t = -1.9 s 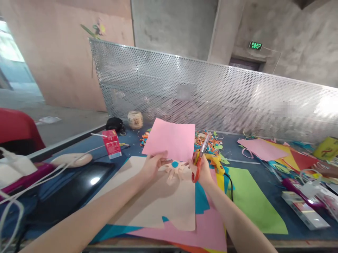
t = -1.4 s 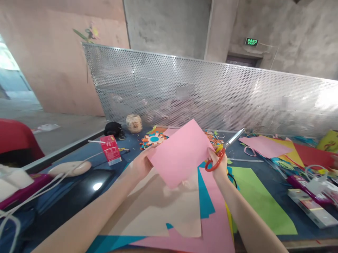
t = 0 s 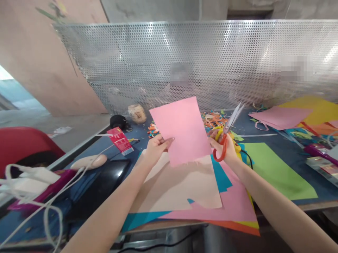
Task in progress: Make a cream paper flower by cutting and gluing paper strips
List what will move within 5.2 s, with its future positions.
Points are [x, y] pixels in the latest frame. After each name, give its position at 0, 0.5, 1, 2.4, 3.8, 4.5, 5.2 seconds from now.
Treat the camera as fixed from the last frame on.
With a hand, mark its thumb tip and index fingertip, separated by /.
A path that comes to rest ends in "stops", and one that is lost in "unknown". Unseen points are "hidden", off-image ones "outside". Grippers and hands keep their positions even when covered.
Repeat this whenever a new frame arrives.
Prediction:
pink paper sheet: [182, 131] [163, 115] [169, 123] [177, 127] [172, 125] [164, 121] [165, 120]
orange-handled scissors: [223, 135] [212, 149] [207, 161] stops
left hand: [175, 140]/[173, 138] [156, 128]/[153, 130] [149, 132]/[153, 128] [156, 135]/[159, 131] [161, 132]/[160, 130] stops
right hand: [207, 139]/[213, 136] [203, 155]/[212, 156] [199, 168]/[211, 169] [197, 170]/[211, 170] stops

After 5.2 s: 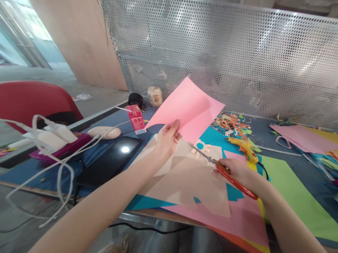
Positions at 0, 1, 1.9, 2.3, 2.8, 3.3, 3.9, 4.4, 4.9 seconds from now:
pink paper sheet: [187, 110] [185, 104] [197, 116] [195, 115] [198, 115] [198, 121] [195, 122] [192, 118] [190, 115]

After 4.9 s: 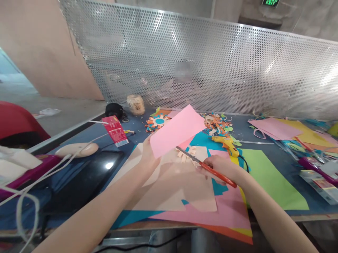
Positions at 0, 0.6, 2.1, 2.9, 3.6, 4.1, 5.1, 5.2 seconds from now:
pink paper sheet: [171, 120] [168, 117] [192, 135] [183, 123] [184, 121] [189, 138] [176, 125] [159, 114]
orange-handled scissors: [204, 165] [212, 148] [235, 135] [233, 136] [230, 137] [240, 136] [229, 136] [217, 143]
right hand: [195, 170]/[207, 177] [199, 151]/[207, 156] [221, 134]/[226, 133] [217, 136]/[224, 135] [213, 137]/[218, 136] [222, 134]/[229, 133] [216, 134]/[219, 138] [208, 144]/[210, 150]

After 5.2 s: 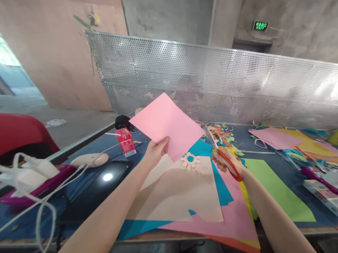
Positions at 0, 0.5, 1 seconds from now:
orange-handled scissors: [221, 153] [218, 155] [222, 160]
right hand: [212, 154]/[214, 160] [209, 156]/[215, 165] [214, 164]/[222, 168]

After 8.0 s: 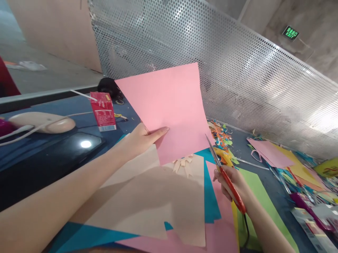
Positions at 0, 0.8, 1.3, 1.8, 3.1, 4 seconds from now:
pink paper sheet: [172, 112] [176, 120] [178, 127] [181, 127] [179, 137] [179, 137]
left hand: [169, 128]/[169, 123] [173, 133]/[173, 132] [176, 134]/[174, 131] [177, 139]/[175, 139] [174, 134]/[172, 132] [175, 137]/[173, 133]

